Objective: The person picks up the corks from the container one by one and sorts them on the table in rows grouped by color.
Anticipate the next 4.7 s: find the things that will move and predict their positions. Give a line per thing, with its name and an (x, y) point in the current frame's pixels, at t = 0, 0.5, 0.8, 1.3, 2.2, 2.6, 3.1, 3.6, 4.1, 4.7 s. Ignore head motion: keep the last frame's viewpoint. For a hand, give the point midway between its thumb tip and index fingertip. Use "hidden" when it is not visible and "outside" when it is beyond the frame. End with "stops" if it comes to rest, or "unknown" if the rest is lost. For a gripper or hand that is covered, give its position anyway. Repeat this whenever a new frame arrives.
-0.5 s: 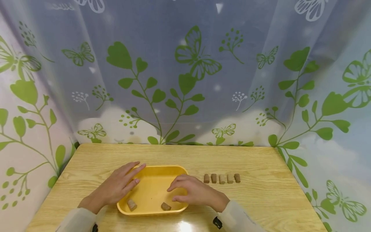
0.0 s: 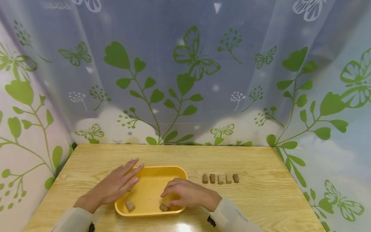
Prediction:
dark brown cork: (164, 208) (164, 207) (164, 207) (164, 207) (162, 196) (167, 191) (180, 184) (197, 181) (207, 184) (206, 192)
right hand: (166, 197) (166, 201) (165, 203) (165, 203) (164, 192) (169, 187) (180, 182) (196, 177) (206, 181) (205, 188)

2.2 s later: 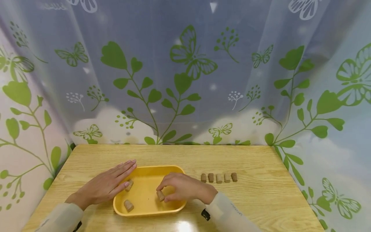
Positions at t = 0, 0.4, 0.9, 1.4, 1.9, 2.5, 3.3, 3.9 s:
dark brown cork: (161, 195) (165, 190) (178, 184) (195, 180) (205, 184) (205, 191) (205, 194) (204, 194)
right hand: (162, 192) (167, 187) (178, 181) (194, 177) (204, 180) (203, 188) (204, 191) (203, 191)

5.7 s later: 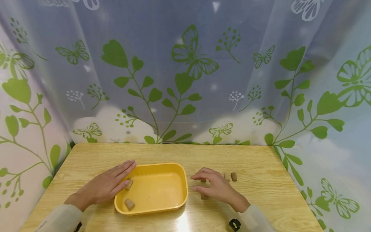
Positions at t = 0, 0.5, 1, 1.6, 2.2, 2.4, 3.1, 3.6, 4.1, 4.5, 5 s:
right hand: (191, 180) (178, 181) (164, 183) (149, 186) (141, 188) (138, 191) (130, 196) (130, 194) (134, 195) (132, 198) (133, 200)

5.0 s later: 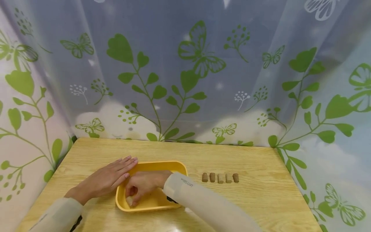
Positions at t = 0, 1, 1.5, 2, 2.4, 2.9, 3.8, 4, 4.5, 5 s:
pale beige cork: (130, 201) (141, 186) (151, 182) (161, 175) (172, 172) (186, 170) (205, 177) (208, 181) (211, 189) (213, 193)
right hand: (134, 197) (144, 182) (153, 179) (163, 173) (173, 170) (186, 167) (205, 175) (208, 177) (211, 184) (213, 188)

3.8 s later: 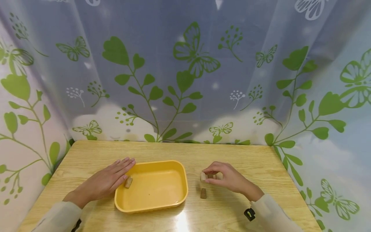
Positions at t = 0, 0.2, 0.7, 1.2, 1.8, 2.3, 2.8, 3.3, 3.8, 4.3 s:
pale beige cork: (203, 177) (206, 180) (209, 187) (211, 192) (211, 193) stops
right hand: (203, 174) (205, 177) (209, 183) (211, 187) (211, 188) (212, 189) (212, 188) (212, 188) (213, 185) (211, 179)

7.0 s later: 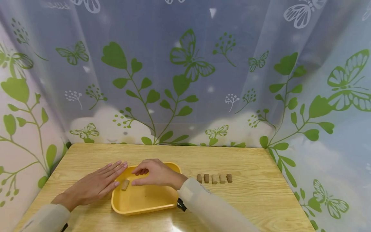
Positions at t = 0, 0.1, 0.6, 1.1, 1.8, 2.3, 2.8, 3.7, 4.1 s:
light tan cork: (125, 185) (125, 185) (125, 185) (125, 185) (124, 185) (124, 185) (125, 191) (125, 196) (130, 187)
right hand: (135, 175) (135, 176) (134, 179) (130, 177) (130, 181) (129, 182) (129, 186) (132, 191) (136, 184)

